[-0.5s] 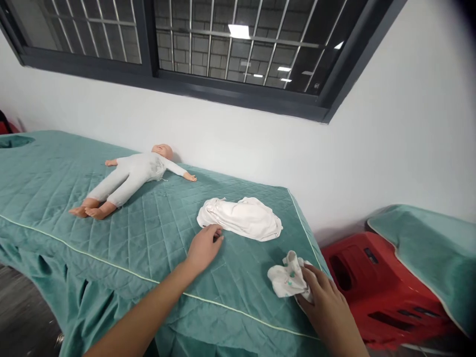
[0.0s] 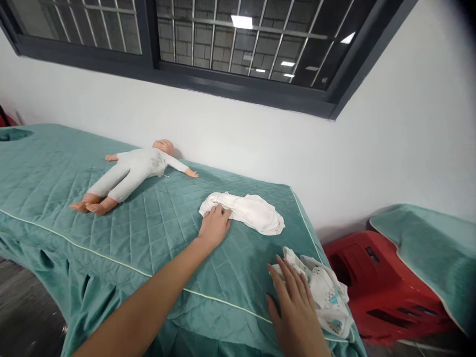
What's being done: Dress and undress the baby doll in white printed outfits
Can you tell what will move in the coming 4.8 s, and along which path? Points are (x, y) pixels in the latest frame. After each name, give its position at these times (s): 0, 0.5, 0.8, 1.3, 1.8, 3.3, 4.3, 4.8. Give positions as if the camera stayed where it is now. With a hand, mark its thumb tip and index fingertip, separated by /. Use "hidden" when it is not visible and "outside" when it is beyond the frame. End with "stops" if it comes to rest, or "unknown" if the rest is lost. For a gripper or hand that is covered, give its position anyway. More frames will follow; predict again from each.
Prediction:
white printed baby shirt: (245, 212) (243, 210) (241, 217) (206, 228) (135, 216) (210, 216) (210, 223) (217, 207)
left hand: (228, 220)/(231, 213) (224, 216)/(227, 210) (214, 202)/(219, 197) (200, 191)/(206, 184) (165, 149)/(177, 144) (164, 169)/(166, 172) (204, 196)/(202, 186) (212, 188)/(207, 179)
right hand: (273, 291)/(269, 265) (250, 239)/(249, 224) (221, 227)/(220, 234) (213, 199)/(205, 190) (184, 169)/(187, 168) (277, 194)/(270, 193) (223, 204)/(234, 193) (229, 195)/(240, 183)

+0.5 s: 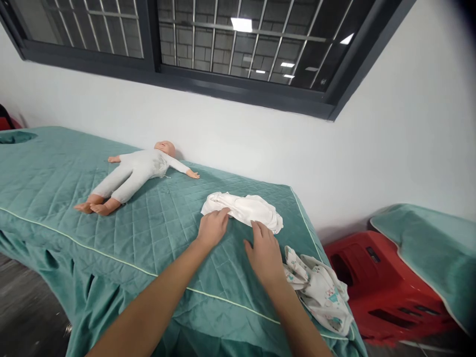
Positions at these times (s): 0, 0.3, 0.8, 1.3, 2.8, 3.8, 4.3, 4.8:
white printed baby shirt: (244, 210) (243, 218) (209, 227) (142, 216) (213, 216) (211, 224) (219, 208) (220, 211)
left hand: (226, 216)/(229, 211) (215, 202)/(220, 198) (203, 191)/(208, 185) (169, 151)/(180, 147) (167, 170)/(168, 173) (206, 197)/(203, 186) (214, 189)/(208, 180) (215, 189)/(208, 183)
right hand: (251, 239)/(251, 224) (223, 227)/(222, 234) (215, 199)/(207, 190) (187, 171)/(190, 170) (278, 195)/(270, 193) (225, 205)/(235, 193) (231, 196)/(241, 184) (230, 195)/(238, 192)

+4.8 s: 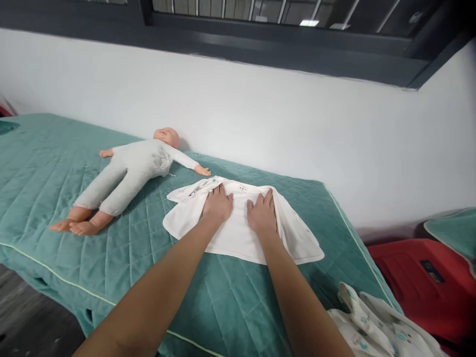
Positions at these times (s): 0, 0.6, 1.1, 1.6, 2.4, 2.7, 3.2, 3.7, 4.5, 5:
white printed baby shirt: (239, 224) (242, 218) (242, 215) (243, 215) (238, 217) (236, 217) (239, 215) (237, 219) (237, 214) (237, 214)
left hand: (231, 193)/(221, 183) (233, 187)/(227, 176) (233, 187)/(226, 178) (231, 185)/(224, 178) (230, 186)/(224, 183) (230, 186)/(223, 184) (229, 186)/(221, 184) (230, 188)/(223, 187) (229, 214)/(224, 204) (218, 227)/(214, 233)
right hand: (251, 201)/(261, 195) (257, 203)/(262, 194) (255, 195)/(262, 188) (254, 196)/(262, 186) (246, 195)/(249, 189) (239, 189)/(248, 185) (240, 189)/(247, 183) (234, 192)/(237, 184) (244, 217)/(255, 205) (248, 241)/(254, 253)

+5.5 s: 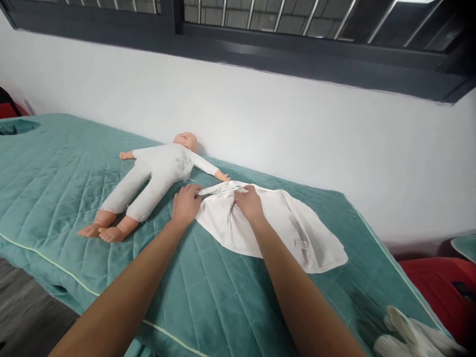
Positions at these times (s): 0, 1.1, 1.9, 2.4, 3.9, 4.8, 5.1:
white printed baby shirt: (264, 224) (273, 225) (262, 226) (266, 226) (279, 227) (273, 227) (274, 226)
left hand: (199, 194)/(203, 190) (228, 212)/(227, 212) (204, 211)/(199, 205) (214, 213)/(217, 208) (285, 209)/(283, 209) stops
right hand: (237, 192)/(241, 189) (247, 188)/(246, 183) (249, 187)/(248, 184) (283, 195)/(282, 193) (362, 221)/(347, 210) (341, 221)/(337, 215) (354, 226)/(344, 214)

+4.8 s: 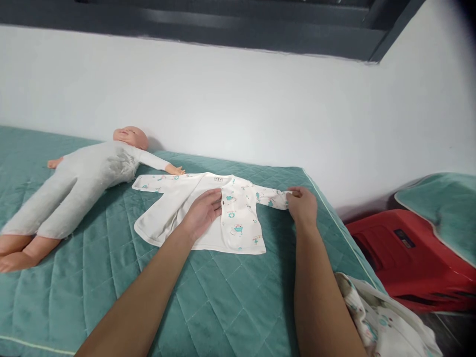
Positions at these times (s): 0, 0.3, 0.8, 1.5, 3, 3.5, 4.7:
left hand: (224, 194)/(224, 192) (223, 194)/(224, 192) (225, 194)/(226, 188) (225, 192)/(229, 190) (249, 227)/(256, 225) (249, 229)/(252, 234) (206, 191)/(202, 171)
right hand: (290, 193)/(288, 189) (301, 196)/(294, 186) (272, 190)/(271, 183) unknown

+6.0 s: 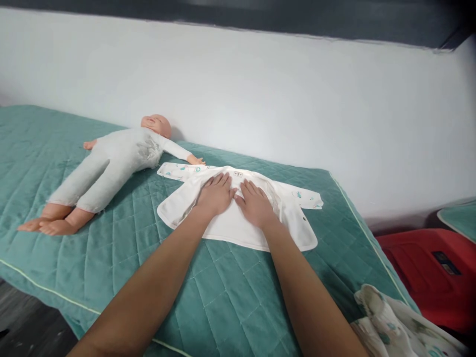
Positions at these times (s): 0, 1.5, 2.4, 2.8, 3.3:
white printed baby shirt: (236, 210) (236, 210) (236, 210) (210, 213) (211, 205)
baby doll: (126, 151) (137, 133) (245, 183) (242, 187) (249, 188)
left hand: (235, 188)/(232, 177) (99, 123)/(126, 144) (218, 178)/(225, 184) (207, 179)/(207, 175) (192, 168)/(195, 172)
right hand: (237, 195)/(240, 184) (150, 103)/(173, 102) (255, 148)/(269, 146) (203, 164)/(202, 152) (207, 165)/(208, 157)

